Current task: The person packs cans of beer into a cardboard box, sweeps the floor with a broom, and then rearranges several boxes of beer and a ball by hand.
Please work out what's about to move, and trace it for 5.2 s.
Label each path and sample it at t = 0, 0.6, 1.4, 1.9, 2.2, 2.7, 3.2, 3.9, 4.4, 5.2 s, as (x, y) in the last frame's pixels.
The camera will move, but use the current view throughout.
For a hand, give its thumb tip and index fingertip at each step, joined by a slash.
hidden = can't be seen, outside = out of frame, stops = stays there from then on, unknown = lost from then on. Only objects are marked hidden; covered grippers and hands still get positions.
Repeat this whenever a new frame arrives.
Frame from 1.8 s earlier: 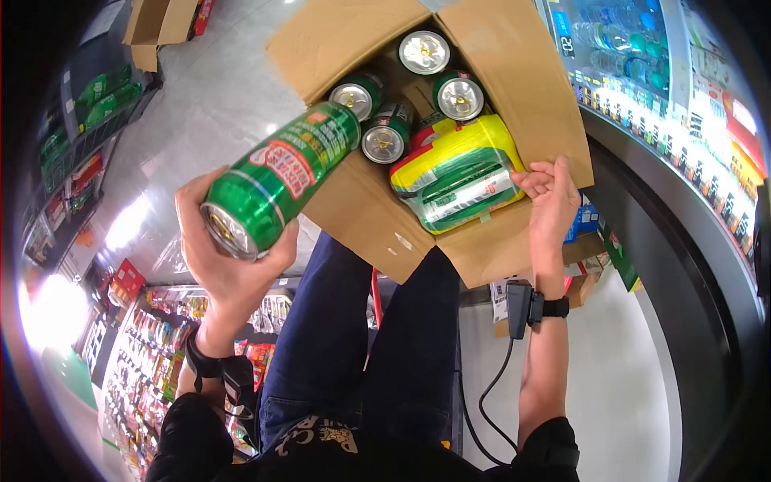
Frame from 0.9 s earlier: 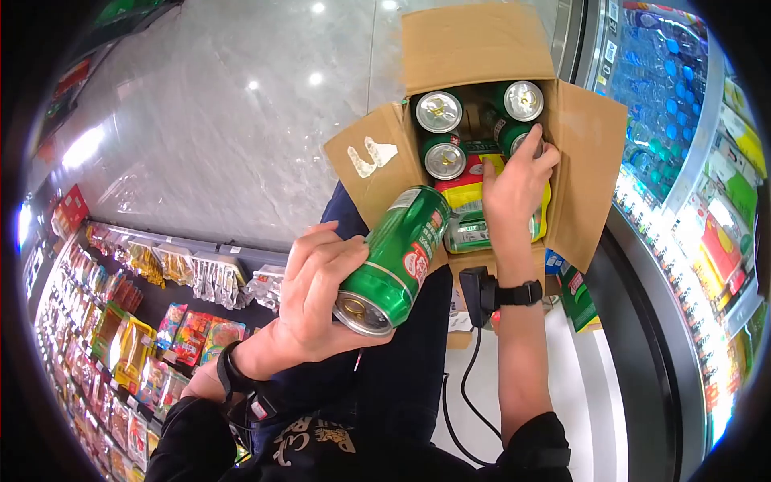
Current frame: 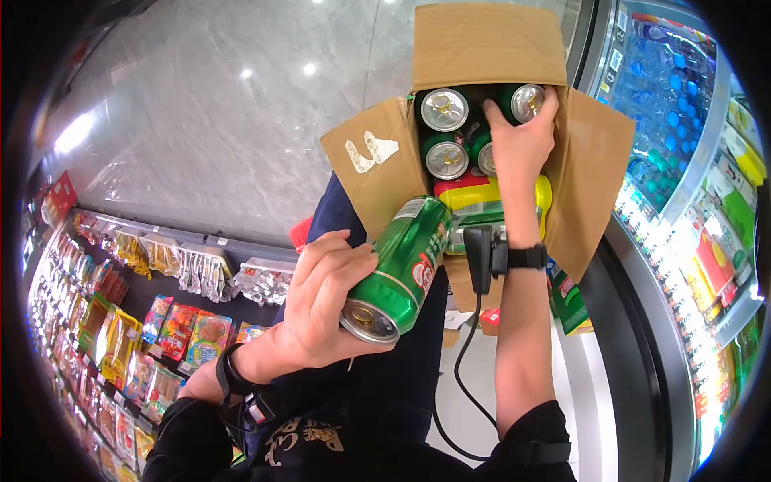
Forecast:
green beer can: (398, 268) (423, 274) (533, 207) (552, 187) (580, 168) (542, 138) (540, 134) (530, 130) stops
green beer can: (525, 104) (491, 102) stops
left hand: (391, 316)/(374, 260) (419, 325)/(408, 261) (511, 241)/(553, 228) (535, 198)/(595, 161) (553, 173)/(595, 151) (543, 164)/(565, 111) (545, 171)/(558, 106) (411, 281)/(403, 249) (459, 431)/(465, 399) unknown
right hand: (492, 104)/(544, 88) (483, 197)/(508, 140) (527, 214)/(556, 201) (552, 234)/(605, 231) (592, 240)/(593, 229) (578, 255)/(583, 245) (594, 262)/(600, 247) (483, 361)/(490, 345) (478, 381)/(478, 374) (464, 406)/(462, 400)

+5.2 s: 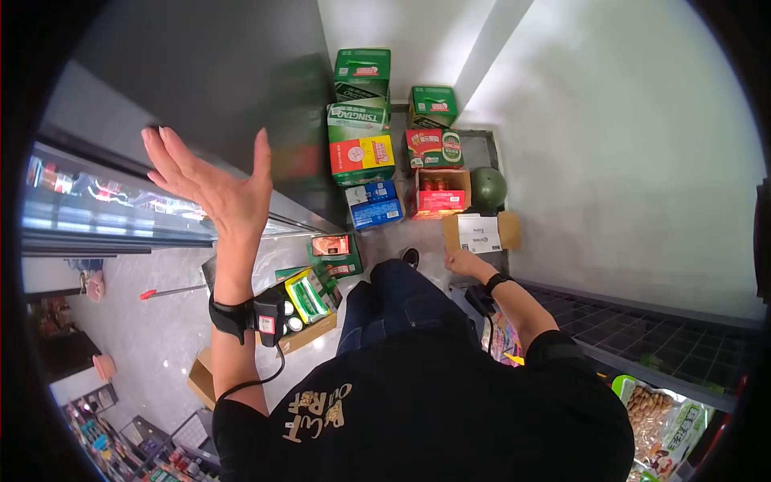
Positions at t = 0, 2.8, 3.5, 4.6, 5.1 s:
open red box of red beer cans: (441, 194) (422, 258) (399, 286) (371, 330) (366, 392)
left hand: (262, 135)/(163, 127) (265, 154)/(253, 147) (284, 184)/(272, 168) (267, 192)/(267, 173) (275, 209)/(277, 196)
right hand: (446, 266)/(449, 265) (413, 274)/(413, 277) (379, 306)/(381, 305) (356, 350)/(355, 353) (364, 413)/(365, 413)

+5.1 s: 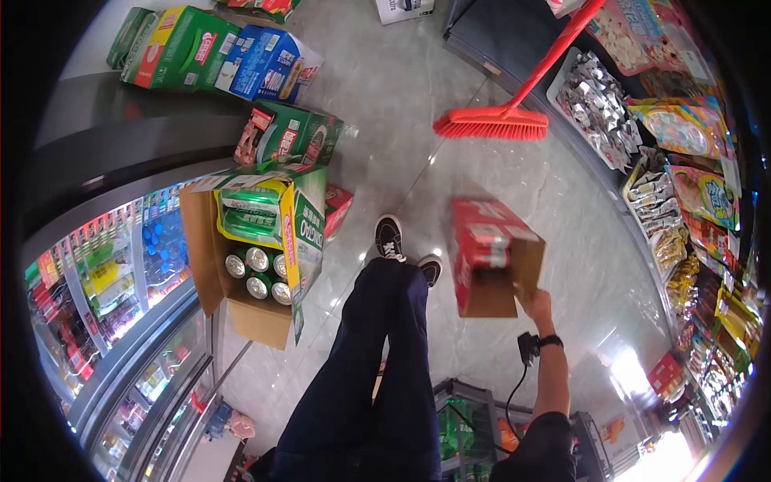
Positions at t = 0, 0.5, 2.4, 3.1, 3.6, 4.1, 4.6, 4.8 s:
open red box of red beer cans: (494, 258) (521, 283) (503, 276) stops
white Corona beer box: (404, 8) (404, 8) outside outside outside stops
right hand: (521, 291)/(521, 288) (532, 279)/(531, 289) outside outside outside unknown

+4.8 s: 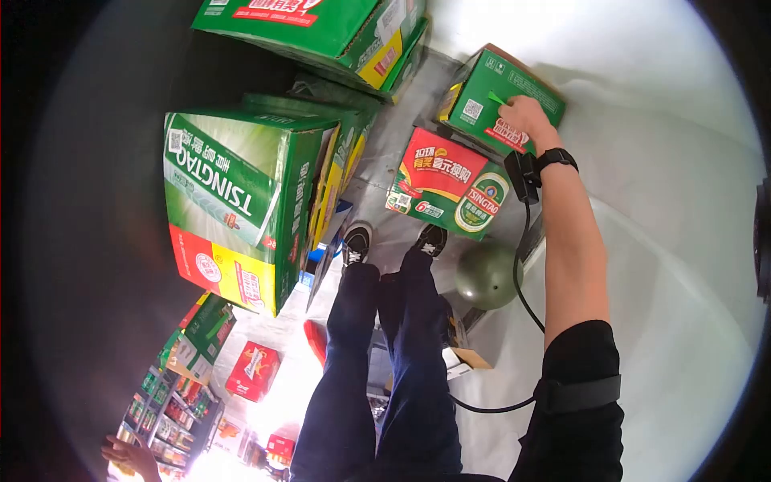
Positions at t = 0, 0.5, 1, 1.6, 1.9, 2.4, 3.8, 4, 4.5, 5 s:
green Tsingtao carton with handle: (501, 102) (507, 155) (469, 322) (384, 454) (317, 448) (167, 281) (165, 258) (165, 259) (169, 265) (169, 265)
left hand: (122, 432)/(104, 434) (125, 422)/(110, 425) (199, 423)/(166, 401) (278, 383)/(312, 388) (205, 409)/(248, 410) (135, 377)/(155, 351) (113, 310)/(76, 187) (103, 305)/(61, 198) (80, 324)/(42, 219) (97, 338)/(49, 230)
right hand: (503, 111)/(508, 107) (506, 198)/(514, 203) (476, 390)/(491, 394) outside outside (71, 290)/(85, 221) (487, 183)/(498, 174) (489, 158)/(497, 153) (460, 153)/(460, 150) (480, 167)/(483, 163)

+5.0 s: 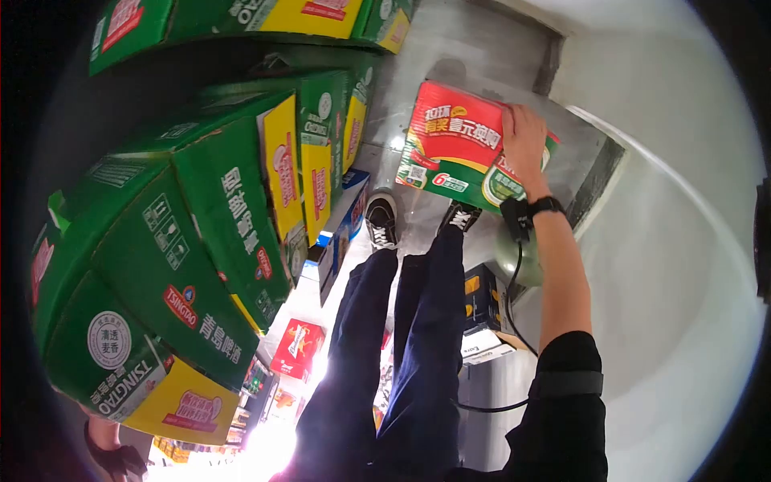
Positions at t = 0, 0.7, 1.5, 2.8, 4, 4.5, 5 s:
red and green Tsingtao box: (473, 148) (470, 150) (429, 272) (431, 308) stops
red broom: (340, 325) (340, 325) (340, 325) (340, 325) (325, 351) (323, 369) (336, 404)
right hand: (512, 118)/(516, 112) (539, 168)/(527, 168) (410, 309)/(411, 312) (386, 387)/(390, 381) (309, 391)/(320, 388) (285, 425)/(286, 424) (274, 473)/(278, 468)

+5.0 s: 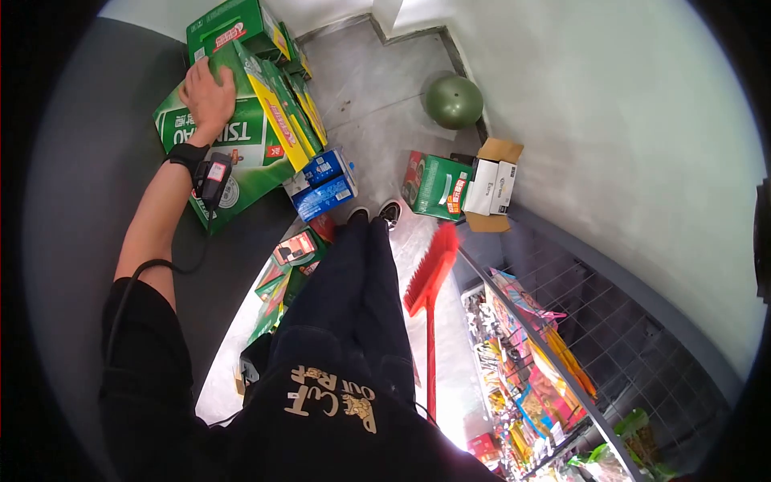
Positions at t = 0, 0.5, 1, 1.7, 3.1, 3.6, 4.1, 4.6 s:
red broom: (430, 307) (435, 172) (440, 143) (386, 77) (409, 162) (436, 166) (427, 205) (405, 196)
left hand: (223, 67)/(207, 57) (222, 67)/(204, 56) (221, 66)/(204, 52) (222, 67)/(203, 50) (225, 77)/(205, 65) (243, 327)/(213, 313) (284, 430)/(277, 426) (303, 430)/(298, 425)
right hand: (420, 430)/(421, 422) (456, 359)/(464, 336) (503, 223)/(500, 213) (444, 125)/(438, 108) (463, 246)/(464, 220) (473, 227)/(468, 207) (460, 261)/(455, 243) (468, 246)/(458, 226)

